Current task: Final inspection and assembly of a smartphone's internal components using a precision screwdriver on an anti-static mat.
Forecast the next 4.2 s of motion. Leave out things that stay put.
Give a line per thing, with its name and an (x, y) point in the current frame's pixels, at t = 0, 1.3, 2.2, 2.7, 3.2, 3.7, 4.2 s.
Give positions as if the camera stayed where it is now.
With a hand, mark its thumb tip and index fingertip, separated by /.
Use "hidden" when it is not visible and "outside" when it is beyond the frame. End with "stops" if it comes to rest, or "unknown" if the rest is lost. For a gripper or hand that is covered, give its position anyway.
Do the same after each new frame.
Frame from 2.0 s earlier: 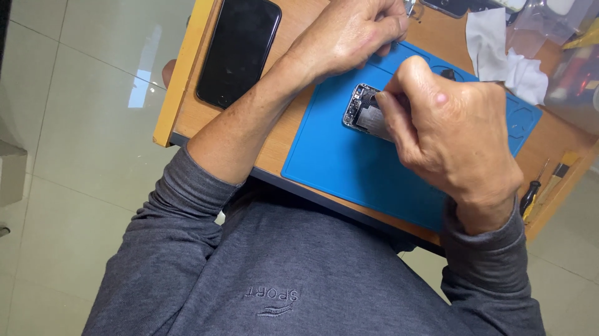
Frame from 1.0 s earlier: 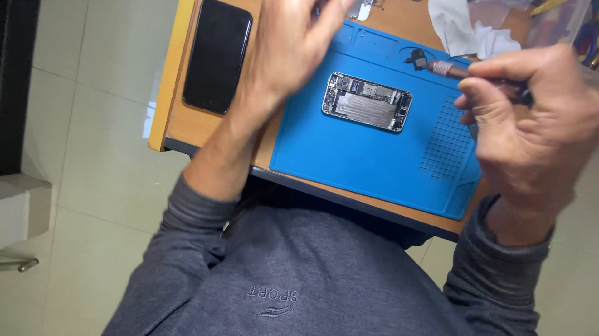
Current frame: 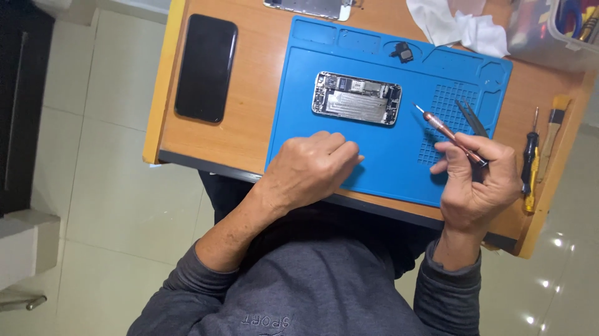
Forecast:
copper-red precision screwdriver: (452, 137) (443, 145) (452, 53) (454, 59) (451, 97) (447, 105) (447, 105)
gold precision screwdriver: (533, 175) (533, 175) (533, 175) (533, 175) (533, 175) (533, 175) (535, 160)
left hand: (359, 154)/(339, 160) (361, 137)/(362, 132) (394, 150)/(401, 158) outside/(378, 44) (364, 38)/(344, 33) (361, 32)/(338, 35) (450, 271)/(446, 274)
right hand: (449, 140)/(463, 137) (454, 155)/(455, 139) (474, 54)/(467, 42) (457, 59)/(460, 44) (447, 110)/(438, 103) (454, 145)/(466, 124) (522, 164)/(541, 168)

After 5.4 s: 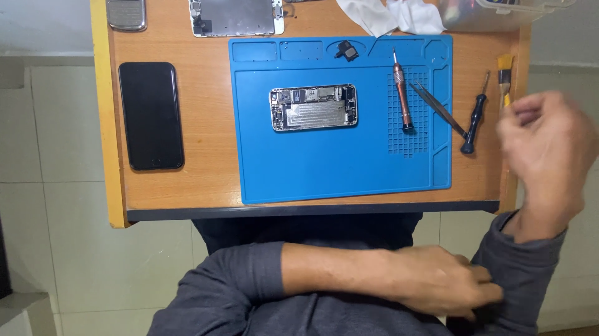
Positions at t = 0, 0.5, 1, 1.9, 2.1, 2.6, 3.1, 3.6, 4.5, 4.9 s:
gold precision screwdriver: (507, 101) hidden hidden outside outside outside outside (355, 4) (361, 5) (359, 6)
left hand: (474, 312)/(483, 295) (567, 283)/(561, 284) outside (290, 75)/(280, 64) (289, 76)/(281, 63) (287, 73)/(284, 63) (286, 77)/(279, 66) (288, 79)/(280, 65) (282, 45)/(283, 52) (282, 46)/(283, 52)

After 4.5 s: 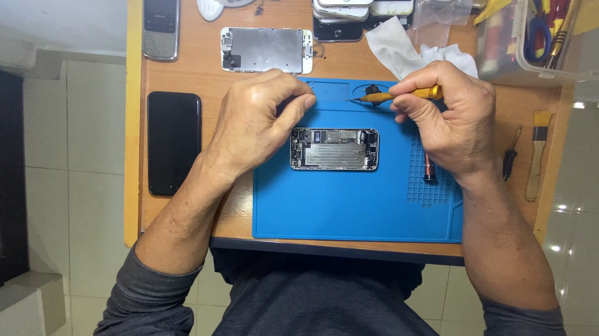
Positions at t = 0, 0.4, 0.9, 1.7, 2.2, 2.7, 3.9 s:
left hand: (309, 95)/(310, 101) (310, 96)/(310, 100) (309, 97)/(311, 99) (320, 107)/(322, 98) stops

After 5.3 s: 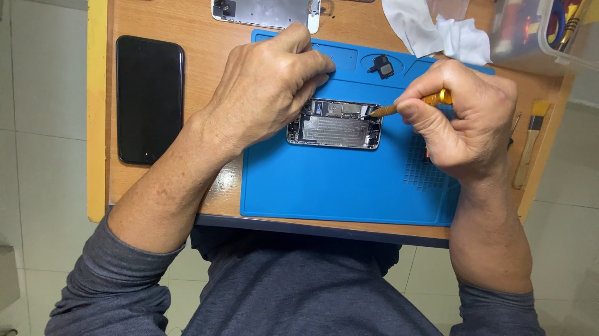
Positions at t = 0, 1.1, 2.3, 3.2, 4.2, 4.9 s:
gold precision screwdriver: (410, 105) (390, 113) (387, 109) (401, 106) (394, 108) (391, 110)
right hand: (404, 101)/(404, 104) (383, 110)/(393, 90) (384, 101)/(411, 106) (390, 113)/(414, 89) (392, 107)/(423, 99) (395, 106)/(439, 106)

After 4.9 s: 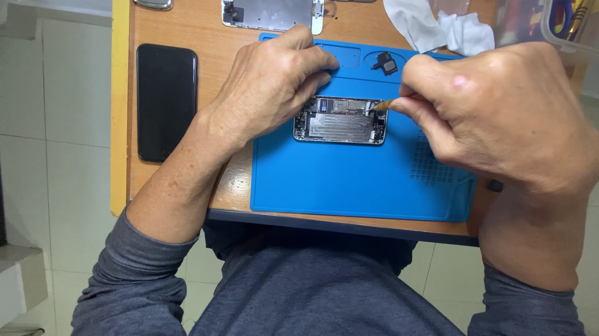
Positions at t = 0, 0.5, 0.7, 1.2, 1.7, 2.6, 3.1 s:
gold precision screwdriver: (393, 104) (401, 87) (395, 91) (390, 96) (395, 105) (390, 107) (382, 105)
left hand: (326, 74)/(332, 61) (326, 75)/(332, 61) (325, 84)/(328, 65) (304, 159)/(313, 91) (305, 157)/(307, 96) (304, 159)/(307, 100) (305, 159)/(303, 101)
right hand: (397, 100)/(440, 98) (403, 86)/(405, 81) (405, 90)/(398, 89) (396, 99)/(395, 93) (408, 113)/(401, 100) (399, 108)/(393, 99) (393, 107)/(386, 100)

